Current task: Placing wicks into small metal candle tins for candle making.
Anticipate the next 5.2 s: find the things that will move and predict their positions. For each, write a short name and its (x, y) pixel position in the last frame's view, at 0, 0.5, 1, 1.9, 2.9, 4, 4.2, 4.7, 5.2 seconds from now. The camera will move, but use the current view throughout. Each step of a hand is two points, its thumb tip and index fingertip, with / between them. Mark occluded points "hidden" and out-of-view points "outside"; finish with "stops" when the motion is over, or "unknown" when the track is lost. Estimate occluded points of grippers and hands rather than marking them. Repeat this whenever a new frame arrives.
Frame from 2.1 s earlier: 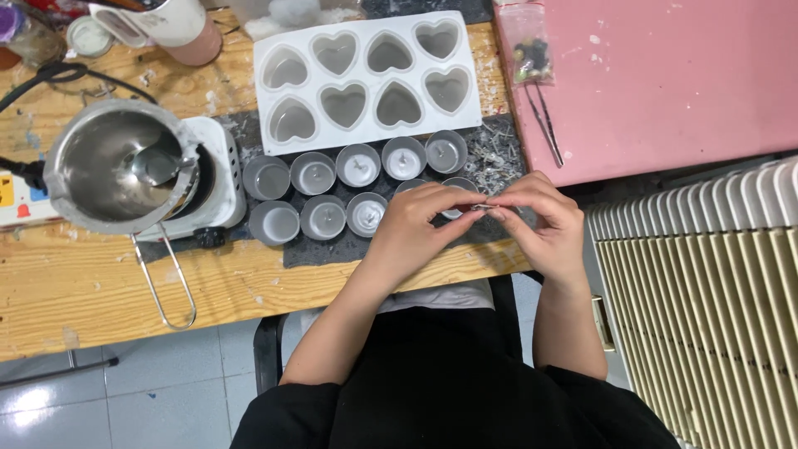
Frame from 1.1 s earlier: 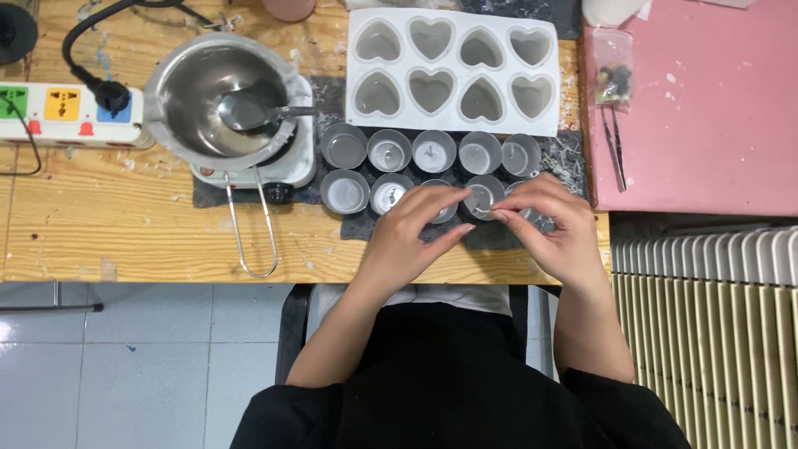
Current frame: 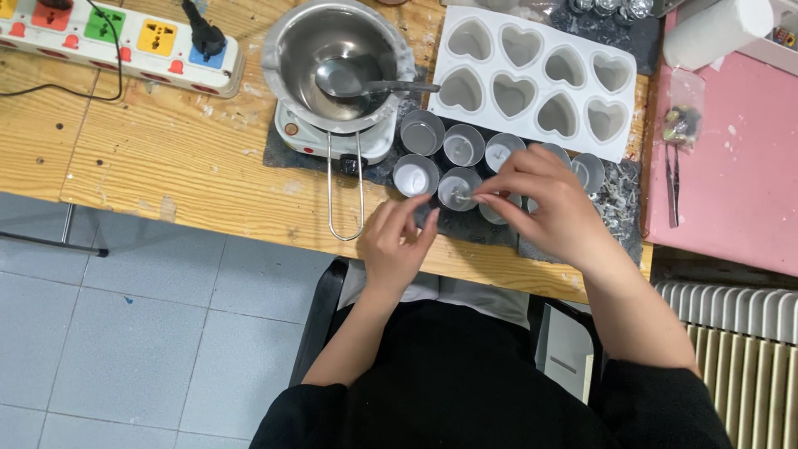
candle wick with metal tab: (464, 197) (417, 184) (415, 180) stops
left hand: (435, 214)/(426, 194) (425, 205)/(390, 170) (427, 206)/(394, 169) (427, 205)/(393, 167) (426, 201)/(393, 164) stops
right hand: (484, 205)/(481, 192) (427, 190)/(429, 182) (423, 182)/(423, 177) (417, 179)/(418, 174) (422, 180)/(419, 172) (424, 181)/(420, 172) (425, 180)/(422, 171) (424, 183)/(421, 175) (429, 177)/(424, 163)

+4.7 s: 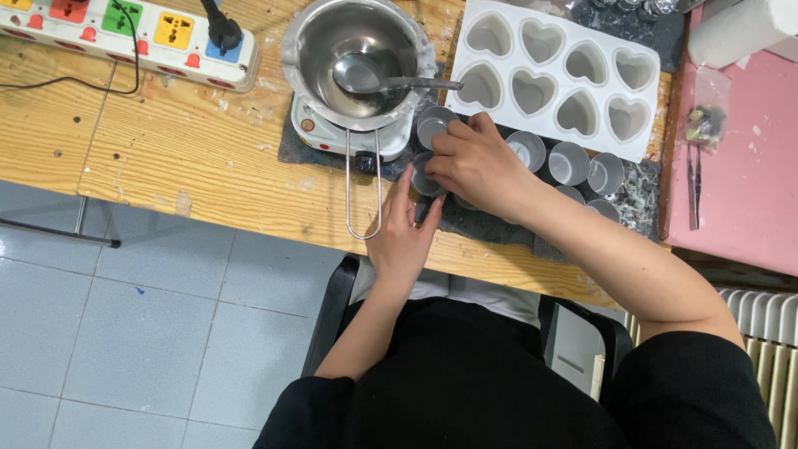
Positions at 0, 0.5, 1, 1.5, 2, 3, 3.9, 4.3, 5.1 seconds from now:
candle wick with metal tab: hidden hidden hidden hidden hidden hidden hidden (649, 229) (655, 263)
candle wick with metal tab: hidden hidden hidden hidden (645, 257) (674, 248) (640, 248) (642, 244) (665, 265)
left hand: (440, 203)/(409, 165) (443, 204)/(403, 164) (475, 211)/(475, 190) (627, 252)/(643, 235) (626, 261)/(651, 244) (671, 250)/(681, 228) (624, 230)/(619, 223) (649, 225)/(637, 220) (666, 269)/(645, 261)
right hand: (440, 185)/(437, 176) (445, 180)/(441, 165) (667, 186)/(680, 170) (652, 269)/(665, 258) (647, 266)/(657, 263) (680, 258)/(693, 260) (627, 253)/(645, 246) (629, 245)/(650, 238) (668, 265)/(653, 268)

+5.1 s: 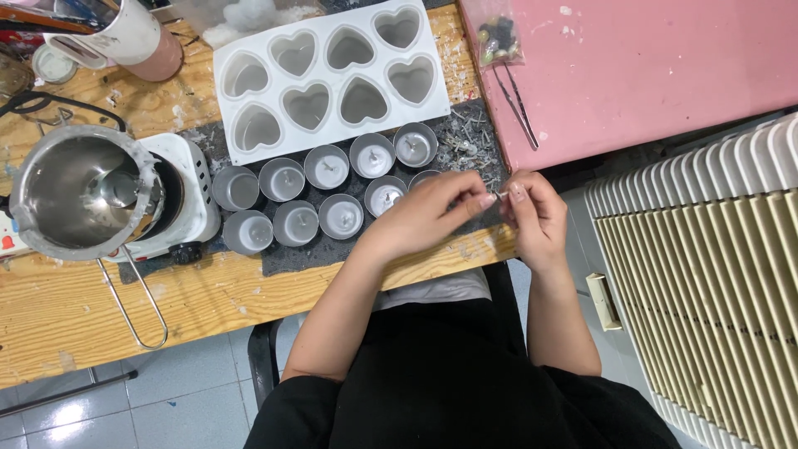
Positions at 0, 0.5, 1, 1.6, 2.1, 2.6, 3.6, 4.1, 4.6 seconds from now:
candle wick with metal tab: (494, 197) (474, 214) (496, 185) (493, 181) (478, 190) (448, 203) (342, 233) (316, 230) (257, 210)
candle wick with metal tab: (504, 195) (564, 181) (531, 188) hidden hidden hidden hidden hidden hidden
left hand: (490, 204)/(478, 202) (462, 213)/(465, 230) (486, 195)/(491, 187) (477, 195)/(481, 176) (470, 203)/(471, 186) (440, 216)/(444, 197) (345, 241)/(333, 234) (325, 240)/(310, 219) (307, 240)/(281, 211)
right hand: (515, 189)/(506, 198) (569, 172)/(563, 186) (554, 179)/(538, 192) (517, 182)/(521, 174) (486, 195)/(488, 183) (464, 206)/(463, 195) (350, 234)/(345, 220) (325, 233)/(318, 223) (272, 209)/(262, 196)

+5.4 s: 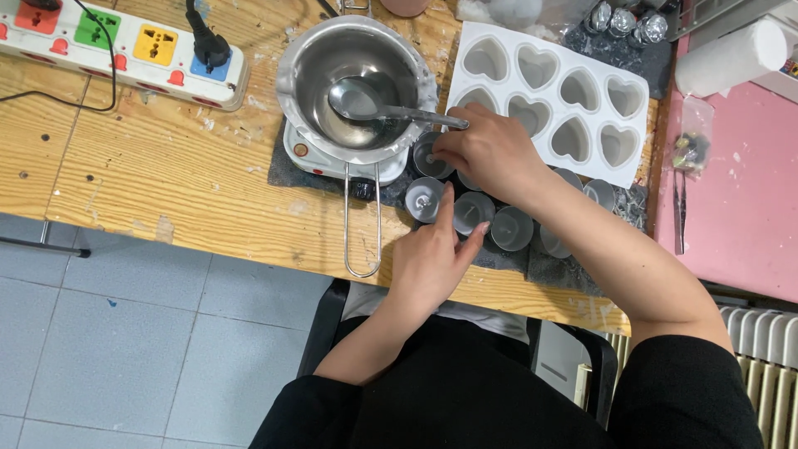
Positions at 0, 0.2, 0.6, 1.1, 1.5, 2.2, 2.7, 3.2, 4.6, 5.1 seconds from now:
candle wick with metal tab: (431, 157) (431, 157) (431, 156) (431, 157) (429, 157) (429, 156) (429, 156) (429, 156) (462, 168) (462, 168)
left hand: (483, 230)/(443, 185) (483, 230)/(443, 185) (484, 231)/(443, 185) (485, 231)/(444, 185) (485, 231)/(443, 183) (484, 231)/(444, 184) (483, 230)/(440, 182) (482, 229)/(440, 181) (611, 254)/(609, 221) (622, 235)/(630, 208)
right hand: (442, 159)/(444, 151) (439, 160)/(442, 154) (438, 160)/(443, 154) (438, 162)/(442, 154) (436, 160)/(442, 153) (437, 162)/(440, 153) (436, 163)/(439, 154) (436, 162)/(440, 154) (674, 240)/(685, 229) (628, 225)/(633, 222)

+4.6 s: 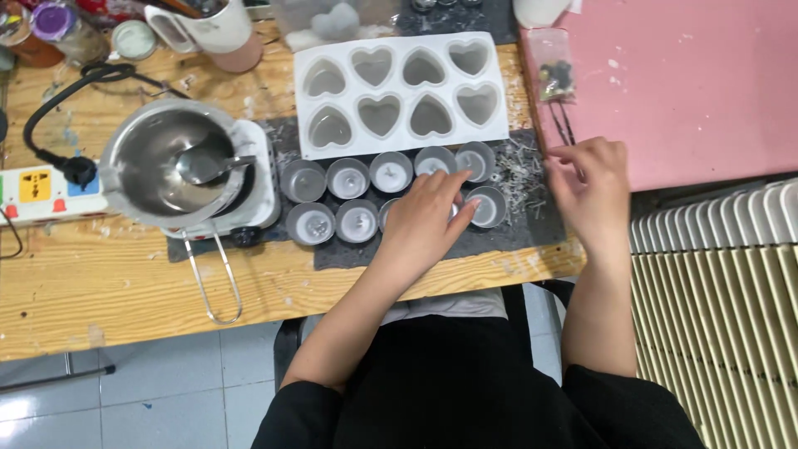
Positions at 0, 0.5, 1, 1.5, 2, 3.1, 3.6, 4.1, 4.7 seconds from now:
candle wick with metal tab: hidden hidden (516, 167) (524, 161) (509, 177) (507, 168) (508, 138) (481, 105) (472, 107)
left hand: (477, 207)/(468, 176) (503, 181)/(500, 153) (502, 182)/(494, 153) (504, 174)/(503, 141) (502, 186)/(508, 170) (495, 177)/(497, 162) (470, 168)/(471, 141) (469, 169)/(461, 144) (472, 173)/(460, 144)
right hand: (551, 167)/(554, 152) (522, 165)/(526, 161) (517, 176)/(520, 167) (534, 168)/(536, 157) (515, 184)/(520, 171) (519, 176)/(526, 164) (518, 142)/(524, 131) (486, 109)/(491, 101) (478, 113)/(480, 106)

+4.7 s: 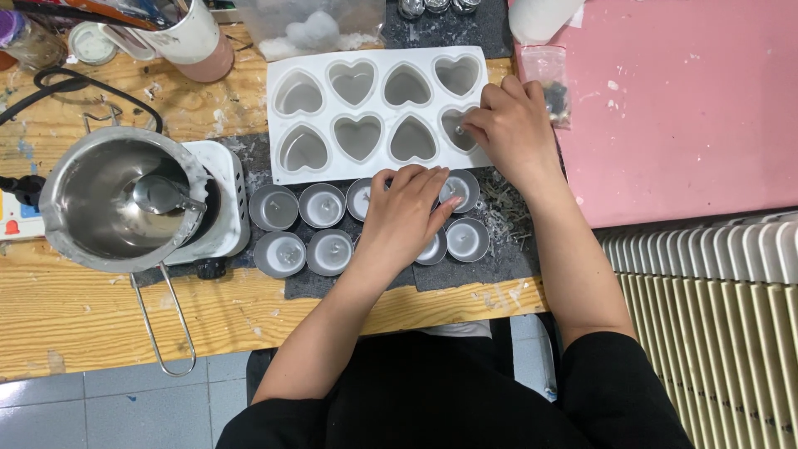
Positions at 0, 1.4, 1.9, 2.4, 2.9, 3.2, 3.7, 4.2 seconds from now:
right hand: (468, 134)/(469, 126) (464, 131)/(466, 124) (464, 130)/(469, 125) (465, 129)/(468, 124) (465, 129)/(468, 124) (465, 129)/(468, 123) (465, 128)/(466, 122) (537, 84)/(537, 76)

